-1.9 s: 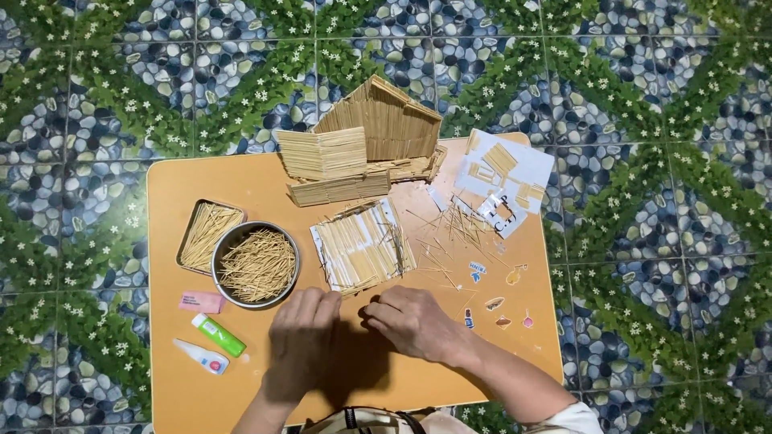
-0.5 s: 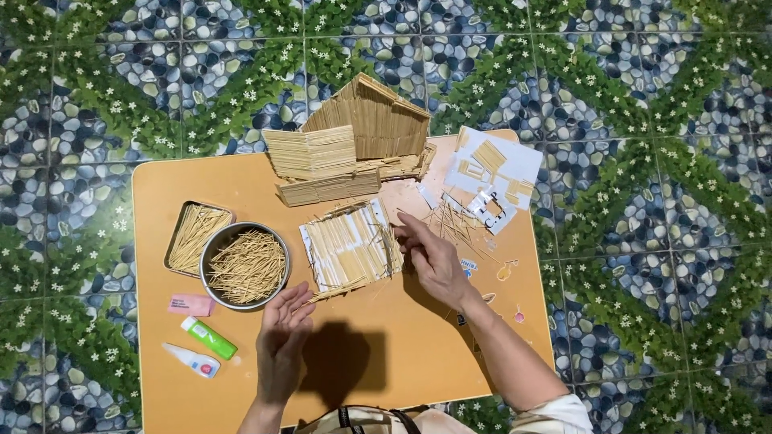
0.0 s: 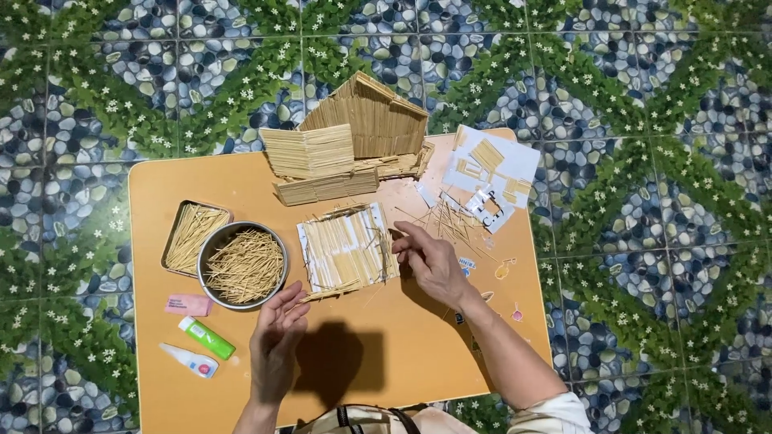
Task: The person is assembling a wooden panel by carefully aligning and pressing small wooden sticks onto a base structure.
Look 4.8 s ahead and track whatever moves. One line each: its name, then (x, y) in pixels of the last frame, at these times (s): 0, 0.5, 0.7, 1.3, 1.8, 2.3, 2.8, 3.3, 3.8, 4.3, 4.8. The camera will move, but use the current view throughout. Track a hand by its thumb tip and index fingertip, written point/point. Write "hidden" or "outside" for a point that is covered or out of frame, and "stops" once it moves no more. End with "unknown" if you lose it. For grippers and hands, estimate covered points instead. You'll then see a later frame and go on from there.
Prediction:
square white panel covered with wooden sticks: (347, 251) (347, 251) (348, 254) (333, 279) (347, 266) (345, 262) (345, 262) (349, 264) (350, 266) (360, 286) (377, 320)
left hand: (302, 320)/(295, 289) (295, 320)/(289, 292) (287, 319)/(278, 287) (290, 339)/(269, 307) (301, 313)/(283, 280) (300, 326)/(287, 290) (300, 316)/(289, 281) (313, 299)/(306, 274) (318, 299)/(308, 273) (321, 305)/(318, 270) (339, 313)/(356, 275)
right hand: (416, 253)/(395, 227) (392, 207)/(384, 196) (400, 210)/(380, 207) (407, 267)/(401, 274) (405, 280)/(408, 282) (396, 285)/(402, 283) (397, 285)/(397, 284) (398, 286)/(399, 290) (402, 286)/(403, 289) (422, 262)/(414, 253) (414, 270)/(401, 274)

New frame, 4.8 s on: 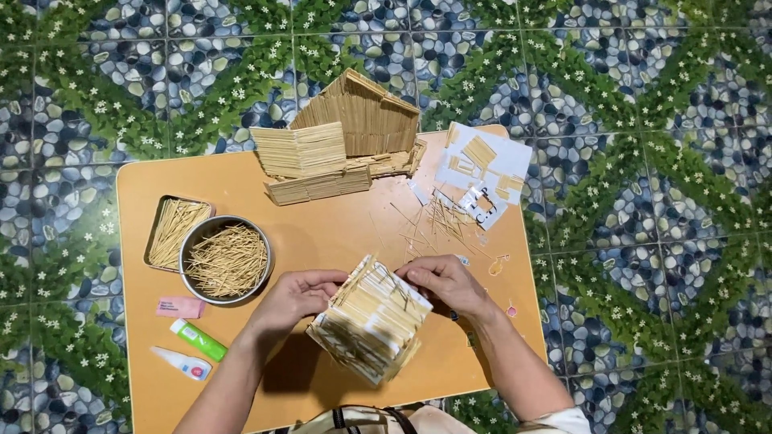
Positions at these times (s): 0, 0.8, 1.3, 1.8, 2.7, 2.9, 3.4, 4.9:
square white panel covered with wooden sticks: (370, 319) (373, 282) (365, 256) (333, 249) (275, 259) (297, 267) (347, 286) (350, 279)
left hand: (332, 313)/(349, 275) (297, 273)/(315, 255) (343, 308)/(344, 286) (309, 292)/(314, 254) (236, 298)/(237, 271) (258, 301)/(258, 277) (313, 295)/(325, 274) (298, 292)/(302, 268)
right hand: (406, 269)/(394, 273) (417, 255)/(412, 258) (416, 258)/(411, 260) (395, 284)/(390, 287) (373, 305)/(373, 247) (362, 322)/(362, 274) (402, 243)/(401, 235) (342, 241)/(345, 239)

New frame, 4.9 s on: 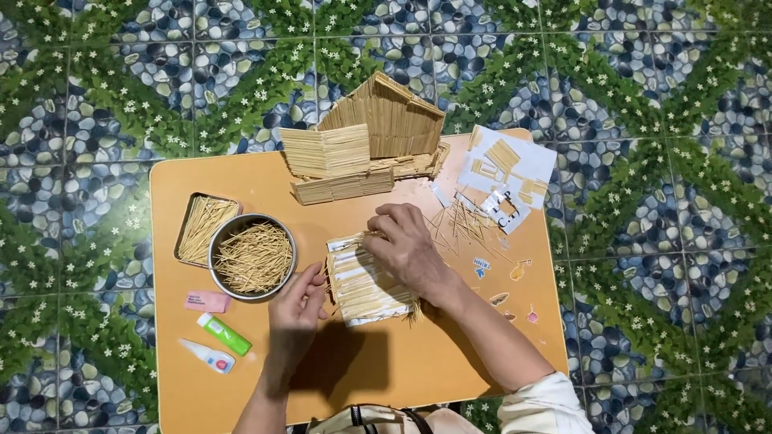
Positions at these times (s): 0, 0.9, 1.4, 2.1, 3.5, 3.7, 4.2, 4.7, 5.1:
thin wooden stick: hidden (368, 237) (369, 236) (368, 239) (370, 256) (364, 243) (366, 243) (371, 258) (369, 253)
left hand: (319, 290)/(323, 266) (350, 253)/(346, 245) (348, 244)/(346, 253) (346, 251)/(343, 251) (355, 260)/(354, 258) (334, 250)/(333, 248) (346, 253)/(345, 251) (358, 258)/(359, 252) (354, 255)/(356, 248)
right hand: (365, 241)/(367, 239) (388, 238)/(388, 238) (389, 240)/(388, 238) (390, 241)/(389, 238) (386, 252)/(385, 254) (391, 241)/(391, 244) (389, 239)/(391, 242) (379, 257)/(379, 260) (377, 255)/(378, 257)

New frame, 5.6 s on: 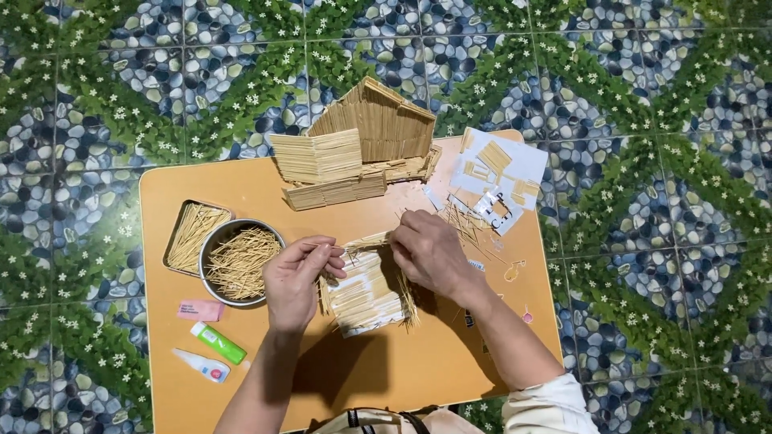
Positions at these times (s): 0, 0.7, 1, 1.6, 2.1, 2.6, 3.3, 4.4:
thin wooden stick: (365, 245) (367, 264) (364, 246) (365, 245) (365, 246) (365, 247) (363, 248) (377, 242)
left hand: (326, 247)/(332, 241) (361, 268)/(367, 258) (334, 253)/(336, 236) (350, 258)/(347, 252) (348, 259)/(342, 254) (348, 255)/(345, 254) (333, 258)/(336, 258) (362, 250)/(363, 232)
right hand: (394, 246)/(399, 249) (372, 266)/(368, 268) (389, 243)/(390, 247) (388, 241)/(390, 243) (387, 238)/(387, 239) (387, 240)/(387, 240) (389, 242)/(387, 244) (395, 242)/(397, 242)

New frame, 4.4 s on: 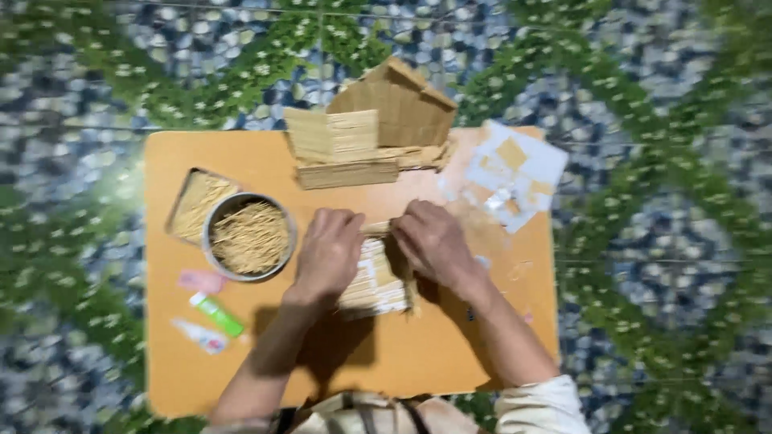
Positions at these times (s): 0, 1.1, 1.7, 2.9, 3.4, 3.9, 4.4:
thin wooden stick: (376, 229) (364, 234) (356, 235) (363, 236) (366, 232) (367, 230) (363, 235)
left hand: (360, 236)/(363, 218) (344, 234)/(349, 227) (338, 240)/(336, 240) (349, 238)/(351, 238) (355, 234)/(351, 236) (356, 230)/(354, 232) (343, 233)/(342, 233)
right hand: (396, 231)/(398, 231) (382, 259)/(384, 263) (369, 254)/(364, 248) (377, 237)/(371, 240) (380, 231)/(377, 233) (382, 233)/(383, 233) (388, 245)/(385, 245)

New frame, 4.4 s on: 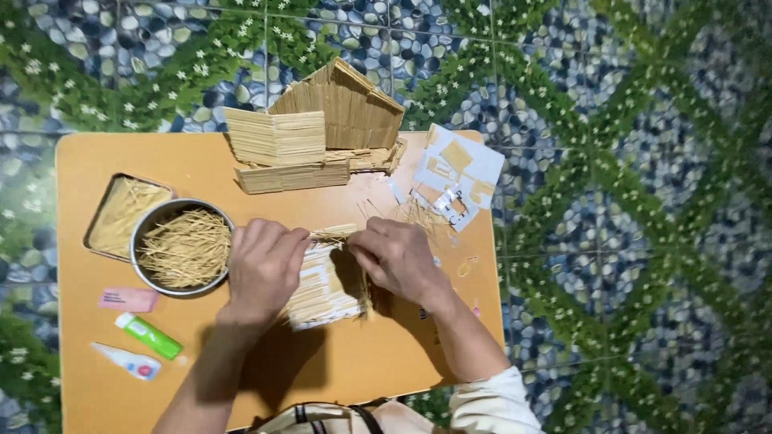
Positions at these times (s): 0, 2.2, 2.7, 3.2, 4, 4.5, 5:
right hand: (354, 246)/(350, 246) (404, 309)/(399, 294) (389, 318)/(383, 296) (392, 302)/(391, 287) (391, 294)/(381, 285) (389, 293)/(381, 282) (361, 263)/(369, 268)

